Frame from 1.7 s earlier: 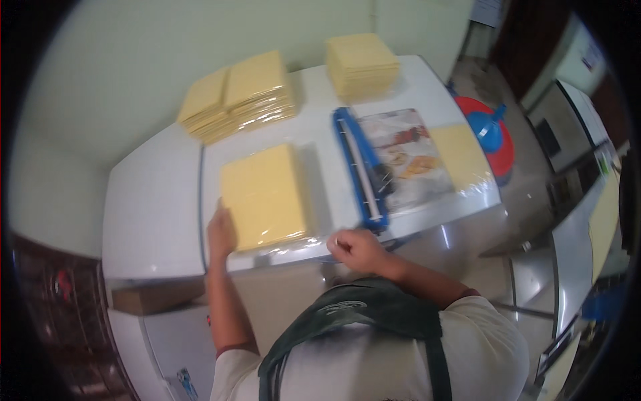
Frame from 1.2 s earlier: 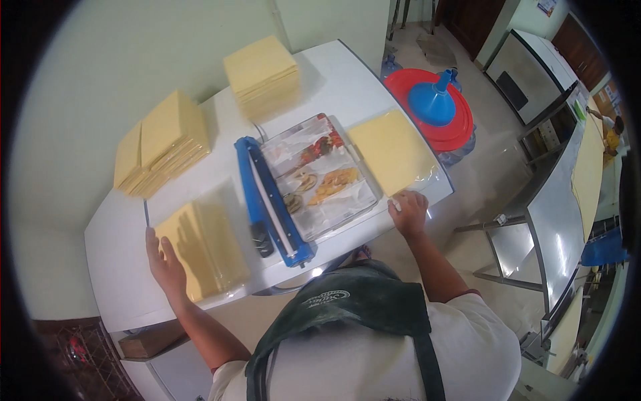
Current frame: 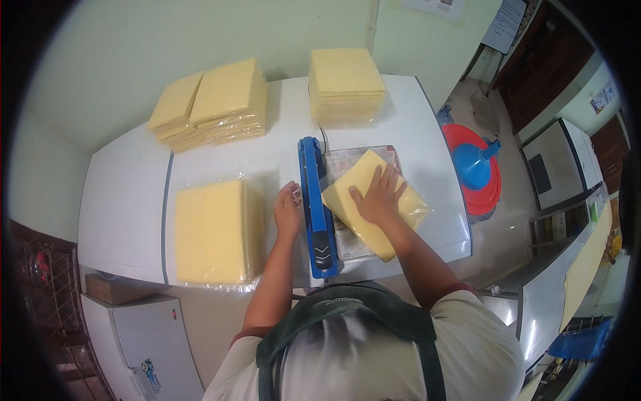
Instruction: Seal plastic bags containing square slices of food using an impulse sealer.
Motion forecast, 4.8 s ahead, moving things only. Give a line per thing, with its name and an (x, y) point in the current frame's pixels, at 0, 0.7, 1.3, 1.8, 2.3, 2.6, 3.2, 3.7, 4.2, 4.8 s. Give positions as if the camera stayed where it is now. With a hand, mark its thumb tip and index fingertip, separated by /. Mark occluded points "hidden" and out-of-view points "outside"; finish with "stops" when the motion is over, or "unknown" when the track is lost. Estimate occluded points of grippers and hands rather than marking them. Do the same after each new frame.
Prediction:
bag of yellow square sheets: (375, 204) (358, 212) (350, 208) (362, 207) (369, 208) (369, 207) (369, 207) (369, 207) (358, 207) (335, 290)
left hand: (285, 186)/(294, 180) (306, 180)/(307, 181) (271, 163)/(272, 163) (362, 202)/(341, 179) (330, 221)/(321, 197) (328, 222)/(319, 197) (264, 221)/(271, 210) (261, 239)/(276, 220) (366, 275)/(374, 275) (312, 302)/(312, 284)
right hand: (357, 183)/(381, 163) (361, 205)/(384, 175) (364, 197)/(386, 167) unknown

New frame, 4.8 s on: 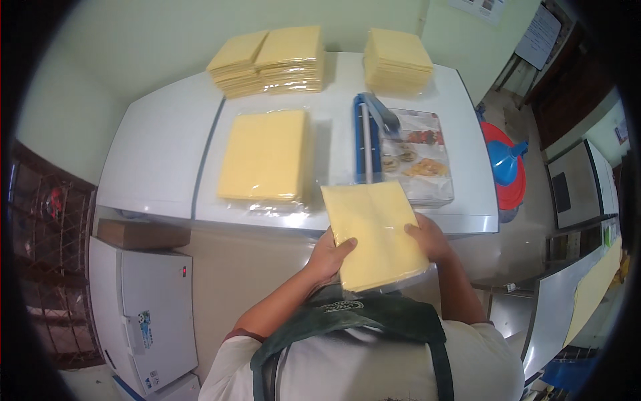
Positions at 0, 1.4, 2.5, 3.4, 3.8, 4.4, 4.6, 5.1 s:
stack of bagged yellow sheets: (266, 158) (276, 174) (233, 113) (232, 106) stops
left hand: (354, 237)/(354, 222) (234, 153)/(257, 160) (211, 100)/(226, 102) (188, 141)/(204, 145) (219, 130)/(219, 111) (252, 125)/(266, 100) (258, 195)/(254, 157) (408, 296)/(354, 267)
right hand: (404, 225)/(400, 222) (318, 170)/(300, 173) (260, 111)/(264, 109) (333, 242)/(335, 237) (439, 274)/(437, 269) (468, 161)/(469, 160) (429, 127)/(434, 121) (404, 104)/(406, 103)

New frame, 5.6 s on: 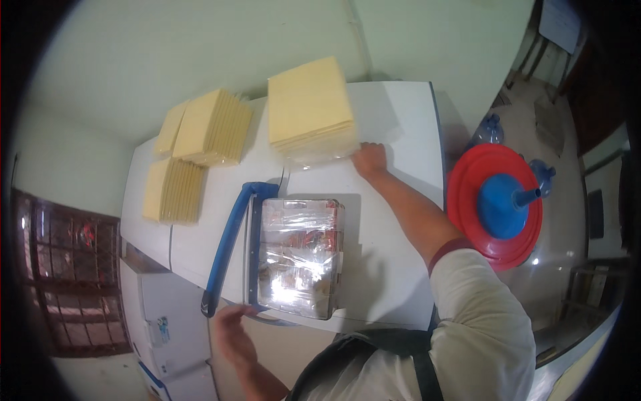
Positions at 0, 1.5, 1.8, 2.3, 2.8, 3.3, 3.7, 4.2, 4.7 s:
stack of bagged yellow sheets: (311, 110) (398, 155) (400, 196) (393, 246) (388, 270) stops
bag of yellow square sheets: hidden hidden hidden hidden (395, 258) (390, 281) (296, 306) (305, 266) (300, 265)
left hand: (218, 327)/(236, 306) (363, 209)/(360, 206) (366, 246)/(364, 241) (360, 285)/(357, 281) (322, 310)/(328, 311) (342, 321)/(345, 336) (202, 262)/(226, 283) (221, 216)/(235, 216) (262, 218)/(263, 222)
right hand: (353, 153)/(359, 150) (426, 199)/(426, 182) (424, 238)/(425, 223) (433, 279)/(418, 277) (455, 304)/(451, 312) (443, 329)/(437, 341) (365, 286)/(359, 296) (290, 241)/(323, 221) (295, 266)/(322, 241)

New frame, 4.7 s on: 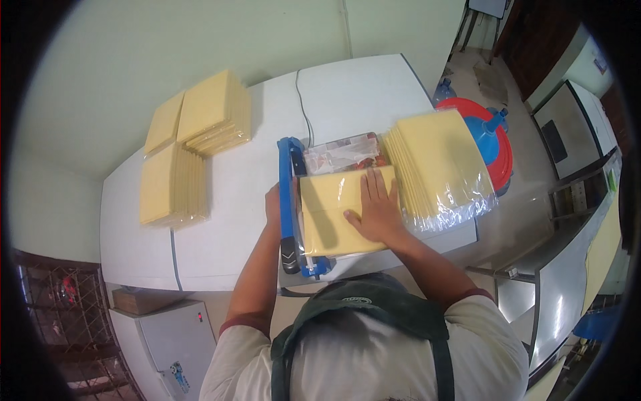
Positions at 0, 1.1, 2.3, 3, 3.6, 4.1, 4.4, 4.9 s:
bag of yellow square sheets: (347, 212) (340, 199) (351, 200) (351, 200) (342, 202) (318, 252) (249, 244) (242, 238)
left hand: (294, 178)/(290, 189) (400, 237)/(398, 196) (267, 239)/(264, 223) (236, 244)/(251, 225) (361, 259)/(374, 263) (294, 267)/(297, 262) (229, 256)/(226, 249) (245, 244)/(229, 228)
right hand: (347, 208)/(366, 172) (352, 199)/(366, 164) (278, 221)/(286, 187) (283, 223)/(283, 197) (330, 155)/(335, 151) (343, 222)/(346, 218) (426, 204)/(434, 188) (456, 204)/(452, 205)

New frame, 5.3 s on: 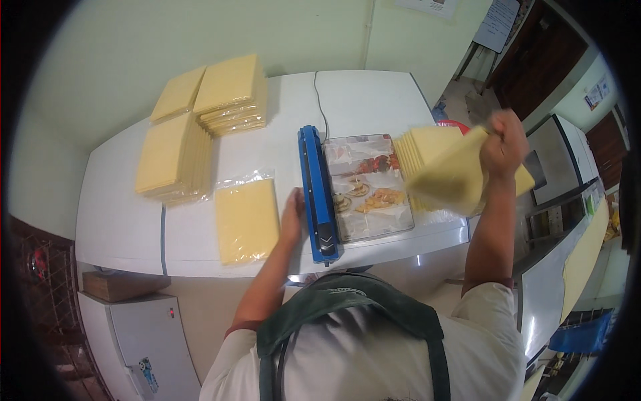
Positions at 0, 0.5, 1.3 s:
bag of yellow square sheets: (466, 172) (370, 209) (356, 195)
left hand: (290, 195)/(296, 187) (278, 192)/(292, 189) (310, 169)/(308, 175)
right hand: (493, 128)/(489, 124) (364, 183)/(394, 167) (365, 188)/(382, 159)

